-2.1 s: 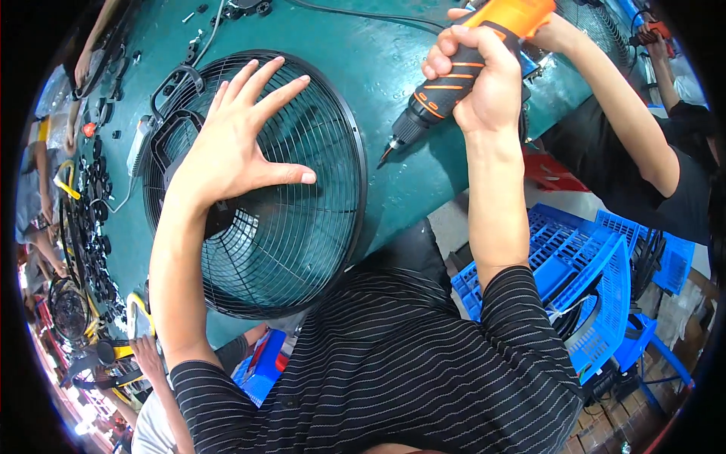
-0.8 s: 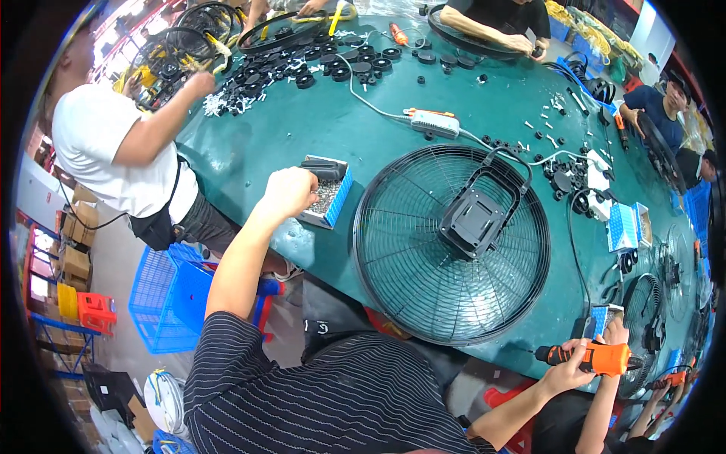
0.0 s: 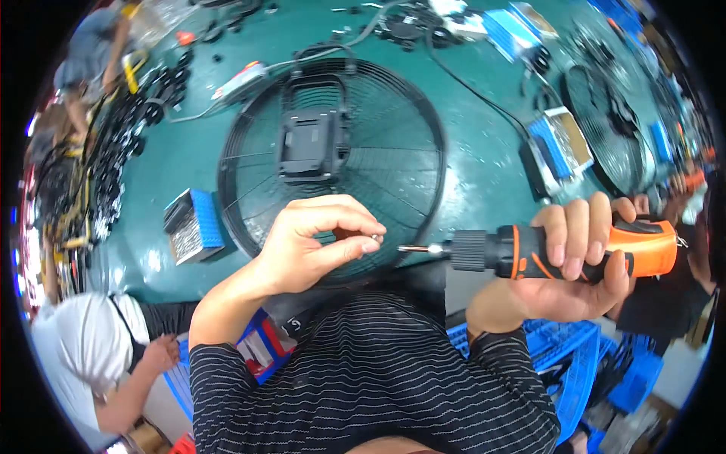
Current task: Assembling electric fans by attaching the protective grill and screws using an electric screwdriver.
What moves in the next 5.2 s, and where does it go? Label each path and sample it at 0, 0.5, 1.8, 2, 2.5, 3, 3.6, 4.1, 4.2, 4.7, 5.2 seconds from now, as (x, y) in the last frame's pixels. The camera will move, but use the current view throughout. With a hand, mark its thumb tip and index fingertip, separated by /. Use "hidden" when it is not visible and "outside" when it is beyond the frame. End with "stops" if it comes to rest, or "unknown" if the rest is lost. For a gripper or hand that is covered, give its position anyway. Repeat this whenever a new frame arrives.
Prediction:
orange and black electric screwdriver: (561, 251) (570, 266) (528, 131) (518, 126) (503, 127) (510, 149) (510, 141) (554, 173) (532, 182) (476, 208) (519, 219)
round black fan grill with motor: (329, 168) (329, 168) (350, 192) (348, 195) (348, 191) (353, 188) (349, 188) (373, 176) (373, 176) (338, 184) (332, 185)
small silver screw: (378, 238) (415, 246) (447, 168) (451, 156) (438, 157) (440, 155) (438, 158) hidden hidden hidden hidden
left hand: (365, 245)/(376, 232) (409, 254)/(421, 241) (447, 162)/(453, 166) (442, 161)/(448, 171) (443, 158)/(459, 161) (451, 164)/(456, 169) (450, 164)/(453, 169) (389, 199)/(396, 113) (342, 263)/(302, 162) (320, 281)/(274, 209) (310, 282)/(277, 218)
right hand: (627, 262)/(631, 195) (622, 289)/(639, 223) (522, 127)/(520, 93) (508, 130)/(505, 93) (476, 127)/(479, 88) (478, 155)/(489, 115) (485, 166)/(477, 123) (548, 172)/(542, 144) (521, 172)/(512, 160) (453, 207)/(456, 196) (517, 196)/(513, 181)

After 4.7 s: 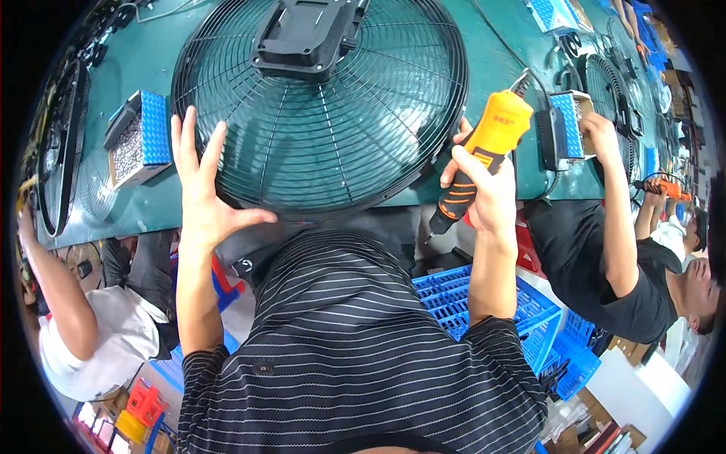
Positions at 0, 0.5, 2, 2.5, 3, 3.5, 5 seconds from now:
orange and black electric screwdriver: (482, 157) (531, 184) (489, 289) (525, 296) (519, 276) (471, 269) (558, 227)
round black fan grill with motor: (320, 91) (309, 94) (298, 84) (298, 84) (298, 84) (311, 102) (290, 99)
small silver screw: hidden hidden (309, 252) (350, 250) (375, 260) (358, 190) hidden
left hand: (276, 214)/(229, 119) (265, 214)/(232, 130) (309, 260)/(329, 251) (338, 250)/(359, 252) (370, 267)/(372, 248) (378, 208)/(357, 167) (278, 213)/(277, 144)
right hand: (456, 148)/(459, 136) (536, 158)/(532, 139) (602, 349)/(627, 260) (593, 332)/(609, 266) (572, 306)/(588, 247) (459, 324)/(503, 270) (594, 280)/(624, 190)

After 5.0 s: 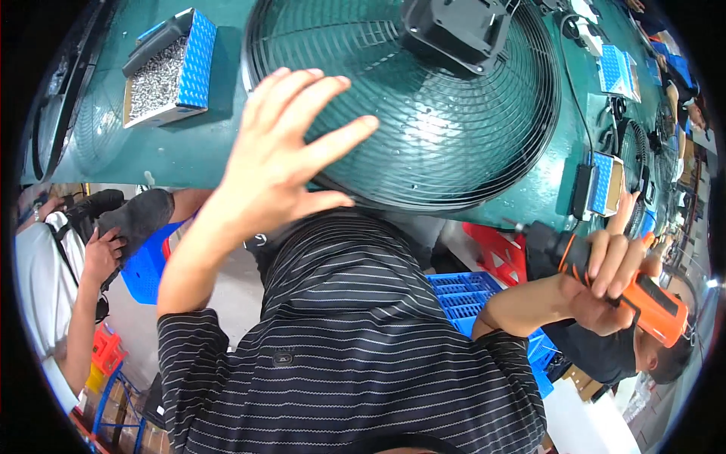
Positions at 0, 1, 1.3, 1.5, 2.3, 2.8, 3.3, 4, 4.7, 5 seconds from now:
orange and black electric screwdriver: (607, 278) (591, 223) (613, 274) (613, 311) (575, 314) (573, 313) (538, 301) (520, 261) (499, 249) (566, 241)
round black fan grill with motor: (408, 82) (437, 47) (437, 47) (437, 47) (437, 47) (437, 47) (432, 65) (406, 67) (400, 75) (397, 50)
small silver screw: hidden hidden hidden hidden (387, 244) (396, 247) (417, 189) (402, 179) (389, 173) (396, 173)
left hand: (337, 198)/(370, 124) (178, 73)/(172, 69) (186, 92)/(185, 87) (327, 179)/(332, 163) (381, 256)/(395, 237) (390, 265)/(406, 238) (397, 193)/(418, 137) (363, 195)/(388, 119) (367, 197)/(390, 129) (363, 160)/(333, 60)
right hand: (621, 320)/(654, 267) (586, 203)/(604, 193) (633, 275)/(635, 258) (633, 331)/(652, 295) (617, 352)/(647, 285) (599, 358)/(642, 289) (486, 330)/(571, 297) (478, 294)/(567, 254) (461, 309)/(468, 298) (556, 313)/(596, 292)

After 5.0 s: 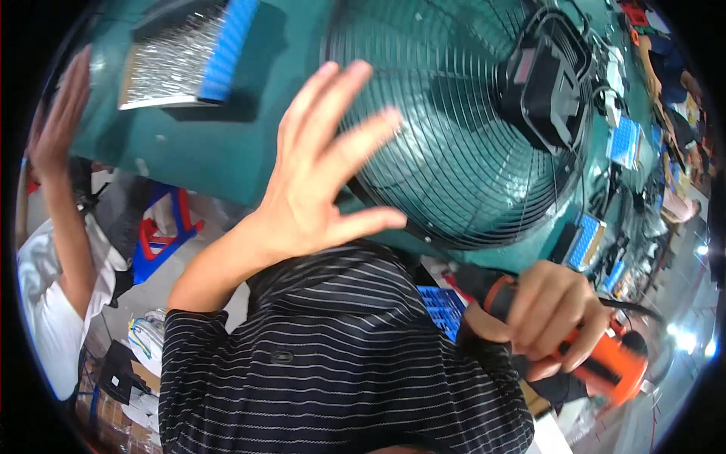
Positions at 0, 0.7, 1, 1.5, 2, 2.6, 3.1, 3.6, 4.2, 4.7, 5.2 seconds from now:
orange and black electric screwdriver: (550, 327) (546, 225) (559, 220) (556, 273) (567, 303) (562, 312) (564, 313) (559, 372) (534, 359) (527, 349) (519, 344)
round black fan grill with motor: (459, 113) (470, 96) (462, 100) stops
small silver screw: hidden hidden hidden hidden hidden hidden hidden (391, 289) (382, 293) (388, 300) (386, 263)
left hand: (390, 208)/(396, 108) (401, 102)/(338, 42) (257, 52)/(248, 33) (218, 48)/(216, 46) (202, 51)/(200, 49) (177, 53)/(175, 45) (164, 47)/(162, 42) (384, 290)/(392, 280) (378, 301)/(384, 287) (380, 311)/(396, 293) (374, 274)/(390, 250)
right hand: (530, 374)/(562, 370) (544, 208)/(544, 208) (562, 203)/(563, 201) (546, 264)/(558, 258) (557, 292)/(572, 275) (545, 308)/(568, 290) (539, 312)/(563, 290) (582, 397)/(615, 357) (567, 395)/(601, 350) (547, 379)/(577, 336) (533, 386)/(577, 343)

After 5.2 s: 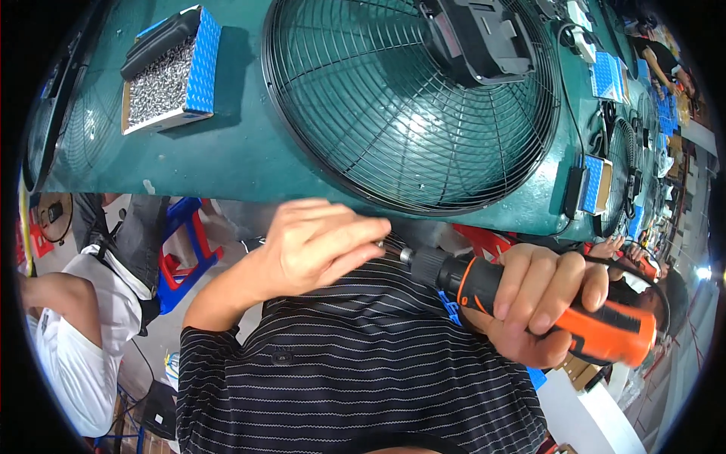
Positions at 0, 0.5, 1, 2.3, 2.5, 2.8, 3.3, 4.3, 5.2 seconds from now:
orange and black electric screwdriver: (533, 302) (472, 303) (452, 297) (431, 258) (433, 251) (476, 266) (491, 284) (495, 257) (542, 291)
round black fan grill with motor: (414, 85) (409, 90) (407, 93) (422, 95) (422, 93) (422, 90) (422, 76) hidden (418, 67)
small silver screw: (380, 243) (357, 188) (355, 185) (341, 179) (339, 184) (343, 190) (338, 207) (332, 220) hidden
left hand: (372, 257)/(380, 228) (367, 205)/(362, 150) (362, 200)/(369, 157) (354, 203)/(367, 152) (352, 204)/(366, 154) (350, 209)/(368, 149) (351, 195)/(363, 137) unknown
right hand: (560, 352)/(603, 289) (429, 364)/(507, 335) (403, 353)/(477, 337) (403, 328)/(453, 291) (403, 320)/(465, 269) (540, 303)/(539, 265) (547, 386)/(493, 269) (599, 336)/(483, 192) (586, 319)/(528, 275)

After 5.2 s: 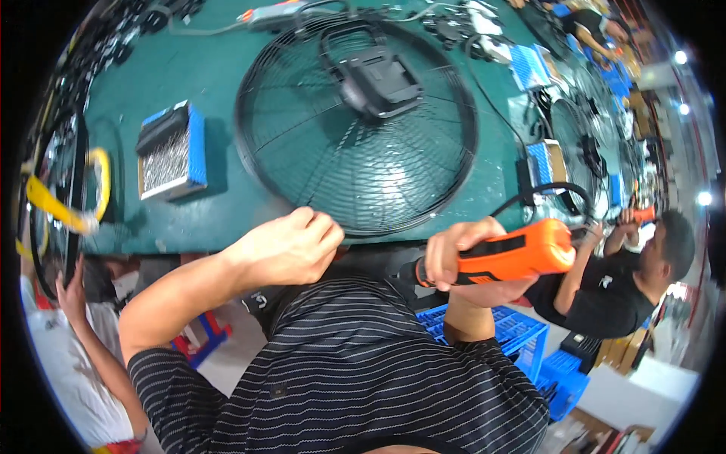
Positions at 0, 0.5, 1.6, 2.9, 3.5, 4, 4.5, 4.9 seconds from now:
orange and black electric screwdriver: (490, 257) (501, 259) (559, 214) hidden (566, 183) (552, 206) (550, 234) (511, 259)
left hand: (311, 255)/(312, 240) (310, 248)/(308, 240) (96, 127)/(97, 121) (154, 158)/(158, 152) (177, 235)/(126, 174) (214, 203)/(161, 159) (194, 120)/(165, 57) (509, 123)/(527, 127)
right hand: (556, 270)/(463, 243) (543, 269)/(465, 242) (602, 245)/(604, 201) unknown

